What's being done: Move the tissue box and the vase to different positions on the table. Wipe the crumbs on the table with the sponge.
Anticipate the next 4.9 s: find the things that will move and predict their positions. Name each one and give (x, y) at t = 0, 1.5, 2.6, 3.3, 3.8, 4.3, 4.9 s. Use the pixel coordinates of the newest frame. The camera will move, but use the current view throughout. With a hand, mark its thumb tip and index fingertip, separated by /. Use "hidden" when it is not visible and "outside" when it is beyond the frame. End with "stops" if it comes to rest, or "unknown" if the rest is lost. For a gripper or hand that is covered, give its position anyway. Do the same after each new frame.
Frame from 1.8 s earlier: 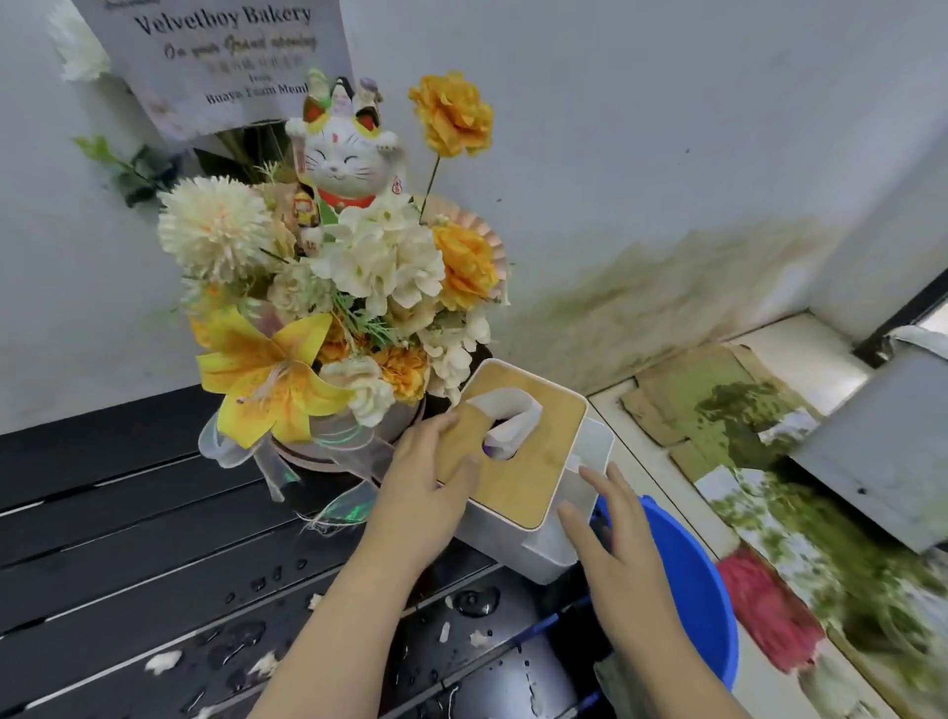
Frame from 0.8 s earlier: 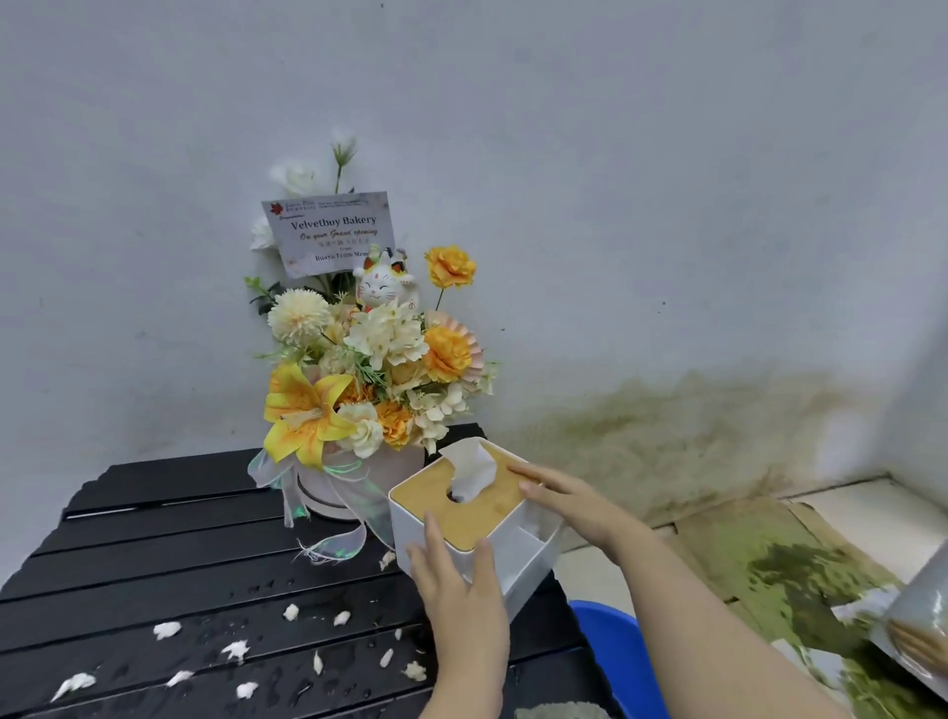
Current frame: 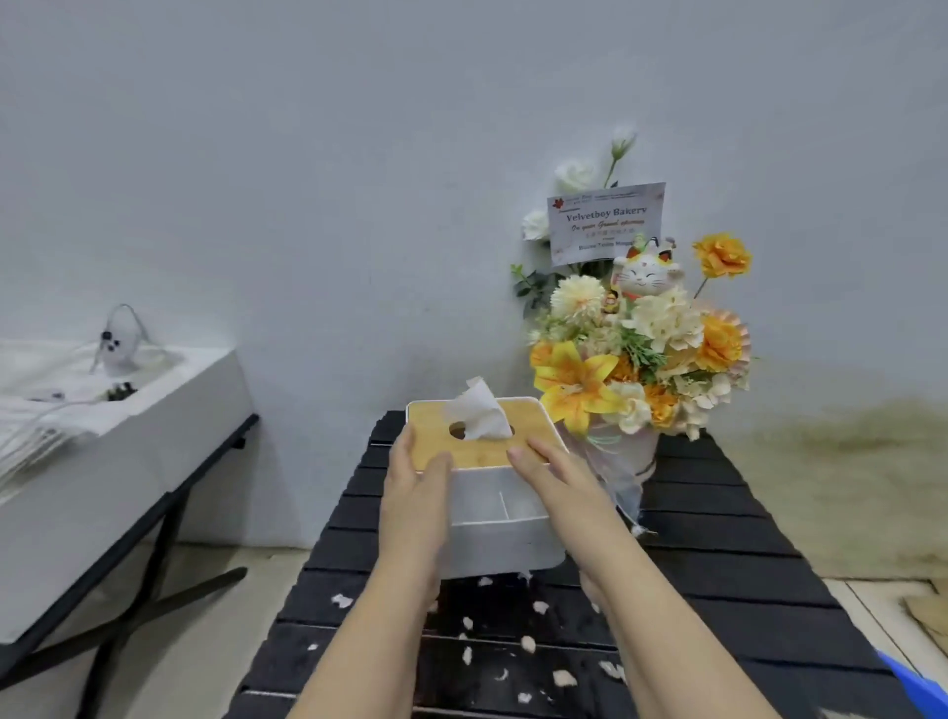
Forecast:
white tissue box with wooden lid: (486, 482) (424, 417) stops
pink vase with flower arrangement: (630, 363) (624, 363) (562, 360) stops
left hand: (440, 451)/(413, 415) (581, 400)/(562, 374) (535, 449)/(513, 419) outside outside/(768, 714) outside/(260, 651) outside/(240, 698)
right hand: (514, 442)/(523, 423) (689, 393)/(697, 384) (682, 468)/(683, 445) outside/(829, 704) outside outside/(414, 680) outside

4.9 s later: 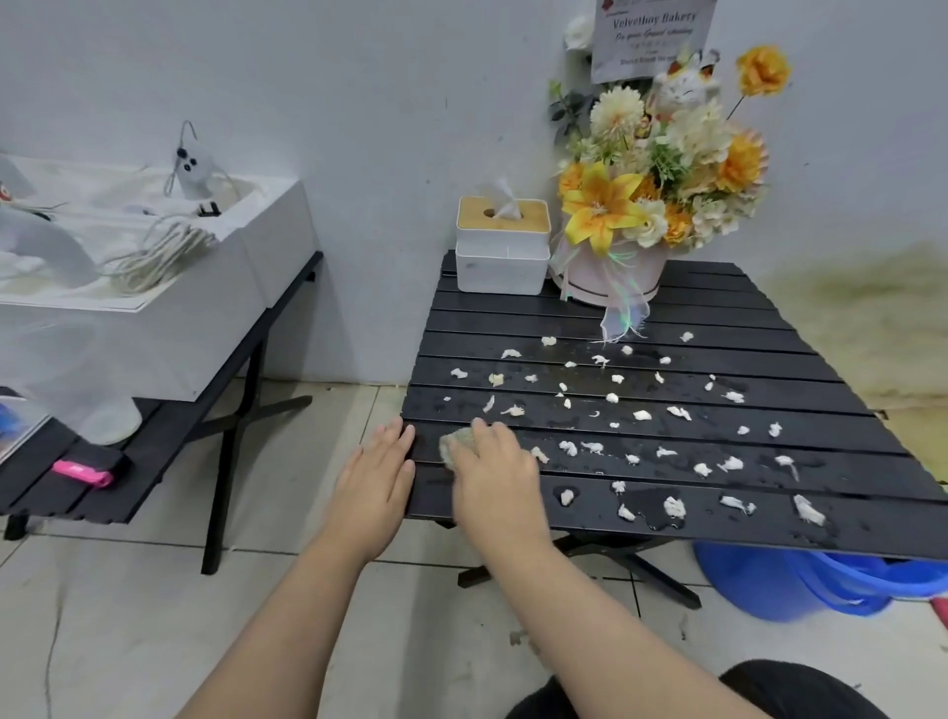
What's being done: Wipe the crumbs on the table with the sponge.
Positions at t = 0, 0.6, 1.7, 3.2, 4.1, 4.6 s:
gray-green sponge cloth: (461, 448) (545, 447) (523, 392) (492, 411) (570, 476) (628, 459)
white crumbs: (622, 422) (651, 418) (644, 416) (663, 426) (694, 429) (717, 414)
left hand: (409, 458)/(410, 421) (409, 454)/(411, 416) (424, 400)/(424, 367) (472, 448)/(464, 414) (520, 449)/(517, 413) (542, 455)/(533, 421)
right hand: (468, 499)/(452, 471) (559, 487)/(539, 461) (522, 417)/(510, 397) (492, 442)/(488, 423) (580, 519)/(567, 484) (651, 496)/(625, 465)

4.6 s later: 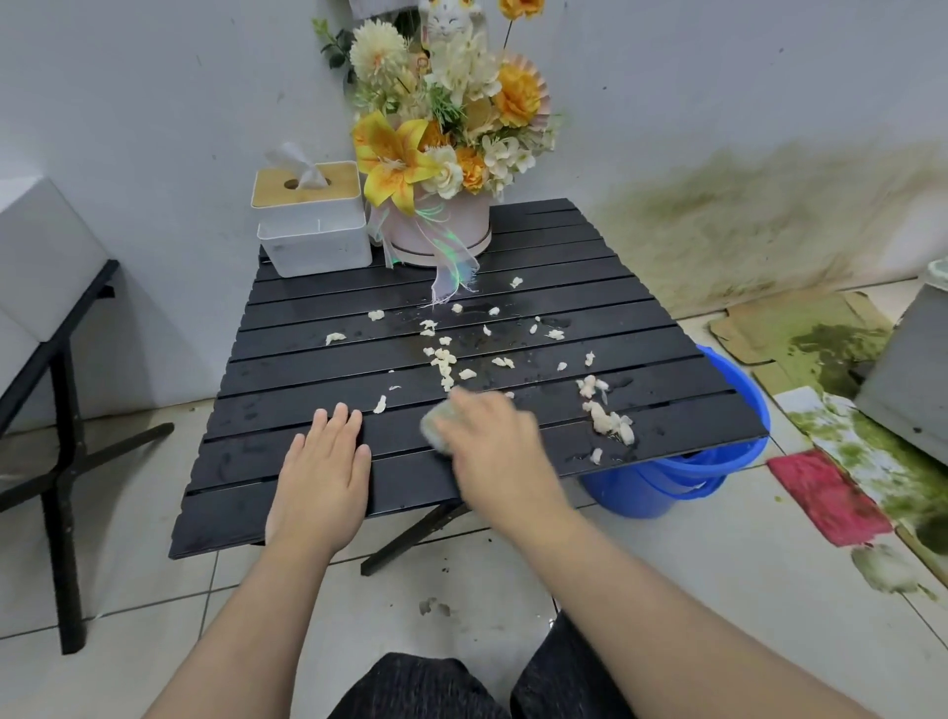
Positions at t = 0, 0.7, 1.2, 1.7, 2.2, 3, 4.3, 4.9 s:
gray-green sponge cloth: (441, 426) (351, 398) (377, 390) (335, 308) (475, 301) (379, 325) (410, 364) (394, 363)
white crumbs: (511, 363) (511, 363) (511, 363) (514, 354) (556, 359) stops
left hand: (358, 443)/(353, 407) (311, 421)/(308, 386) (310, 420)/(306, 383) (289, 365)/(280, 339) (291, 365)/(285, 336) (322, 378)/(317, 350) (351, 388)/(347, 354) (352, 388)/(341, 354)
right hand: (469, 456)/(438, 433) (367, 435)/(343, 414) (379, 434)/(363, 410) (339, 321)/(325, 300) (490, 313)/(479, 307) (384, 345)/(372, 338) (408, 353)/(399, 356) (391, 353)/(387, 349)

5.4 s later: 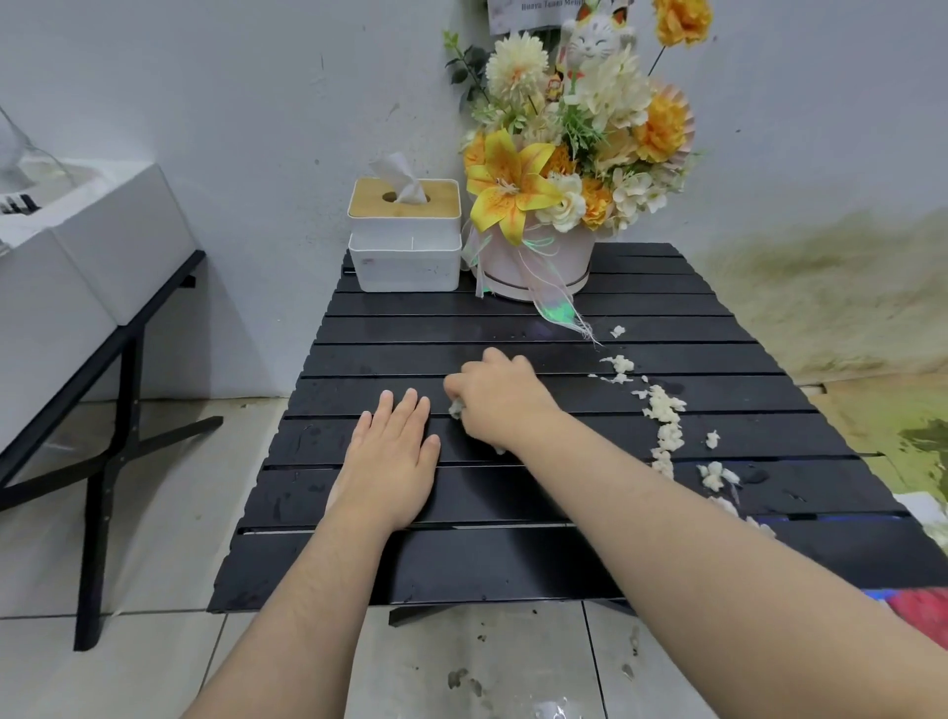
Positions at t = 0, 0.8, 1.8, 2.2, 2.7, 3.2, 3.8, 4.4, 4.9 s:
gray-green sponge cloth: (459, 408) (543, 450) (623, 507) (706, 459) (811, 442) (777, 483) (817, 386) (744, 407) (721, 389)
white crumbs: (667, 418) (667, 418) (667, 418) (675, 414) (653, 414) (680, 419) (671, 412) (666, 393) (659, 396)
left hand: (430, 430)/(421, 388) (469, 475)/(453, 429) (561, 487)/(544, 440) (563, 485)/(544, 439) (646, 469)/(621, 422) (646, 467)/(621, 418) (648, 431)/(617, 391) (583, 410)/(568, 373) (547, 367)/(537, 340)
right hand: (459, 396)/(455, 393) (545, 484)/(528, 462) (633, 565)/(598, 516) (727, 504)/(688, 470) (825, 464)/(787, 436) (794, 506)/(758, 484) (830, 397)/(785, 380) (753, 440)/(724, 399) (719, 430)/(701, 392)

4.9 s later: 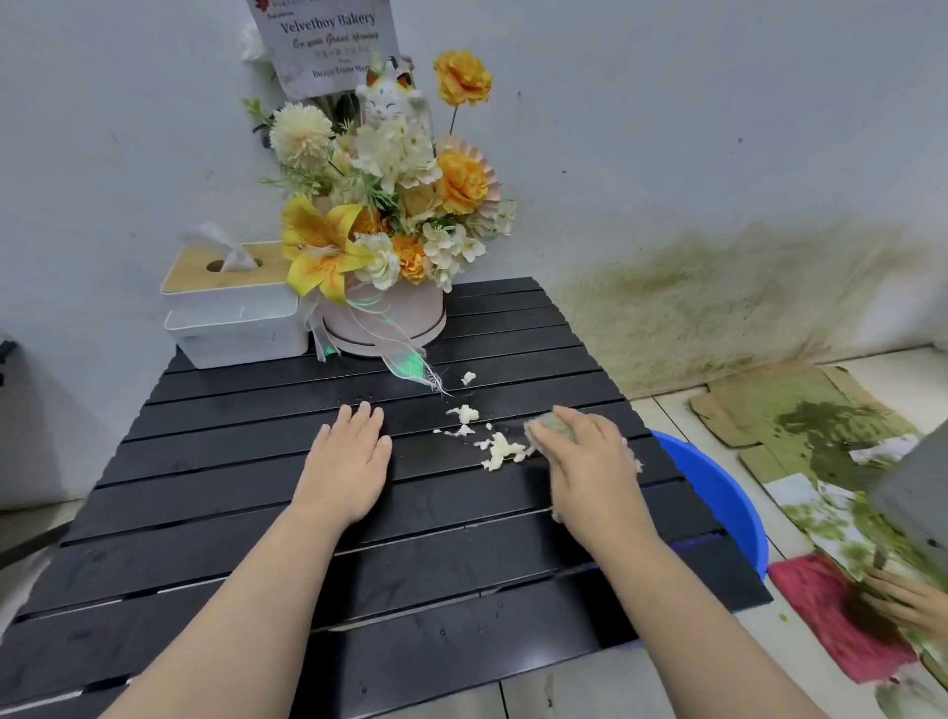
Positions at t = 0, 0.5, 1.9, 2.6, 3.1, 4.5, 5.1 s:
gray-green sponge cloth: (550, 431) (518, 424) (401, 373) (491, 424) (505, 395) hidden (546, 482)
white crumbs: (498, 445) (613, 459) (601, 449) (601, 449) (571, 456) (599, 447) (605, 444)
left hand: (382, 432)/(377, 402) (374, 430)/(369, 398) (374, 430)/(367, 395) (373, 428)/(368, 394) (395, 438)/(389, 409) (393, 446)/(386, 410) (463, 469)/(452, 433)
right hand: (554, 473)/(530, 438) (528, 484)/(508, 439) (406, 397)/(396, 375) (494, 415)/(486, 377) (490, 391)/(485, 379) (444, 418)/(433, 407) (558, 504)/(529, 485)

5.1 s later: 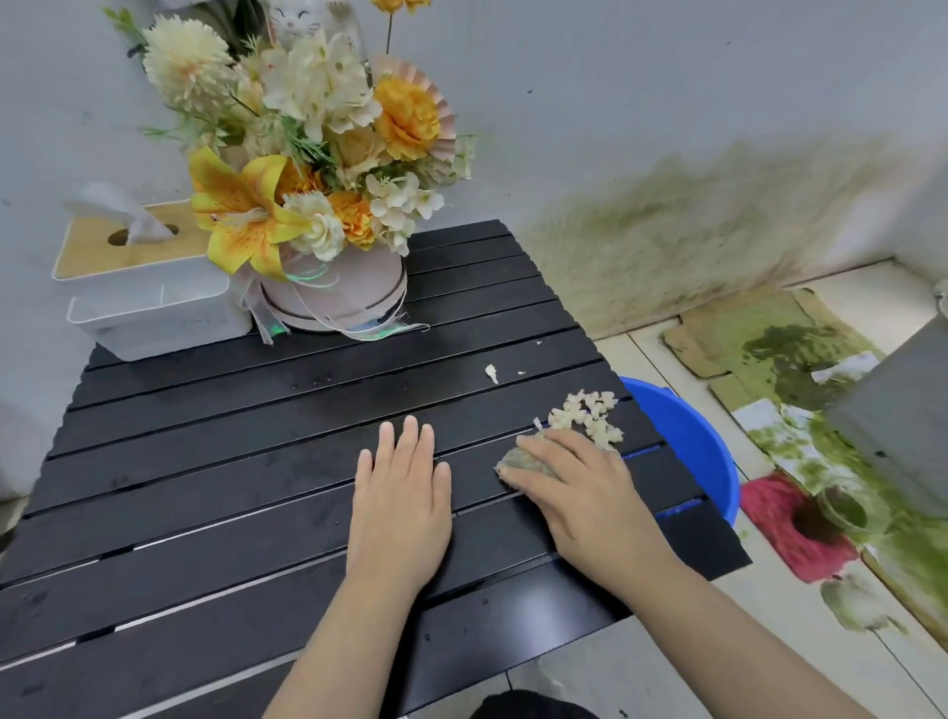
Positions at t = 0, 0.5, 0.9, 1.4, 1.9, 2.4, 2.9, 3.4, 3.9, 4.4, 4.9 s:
gray-green sponge cloth: (526, 464) (497, 456) (411, 395) (519, 340) (534, 377) (605, 337) (652, 344) (673, 360) (503, 400) (437, 399) (393, 415)
white crumbs: (585, 418) (610, 394) (610, 394) (620, 394) (633, 391) (594, 353) hidden hidden hidden hidden hidden
left hand: (436, 462)/(422, 417) (442, 463)/(428, 417) (371, 427)/(358, 391) (369, 426)/(357, 388) (491, 409)/(475, 375) (527, 423)/(506, 382) (518, 420)/(503, 380) (516, 416)/(504, 378) (358, 452)/(347, 412) (357, 450)/(348, 406) (356, 445)/(342, 402)
right hand: (538, 486)/(507, 468) (514, 487)/(483, 461) (420, 423)/(402, 405) (525, 368)/(504, 339) (547, 429)/(525, 390) (606, 362)/(585, 334) (657, 372)/(633, 338) (661, 370)/(645, 357) (487, 396)/(485, 398) (445, 389)/(446, 394) (413, 419)/(399, 414)

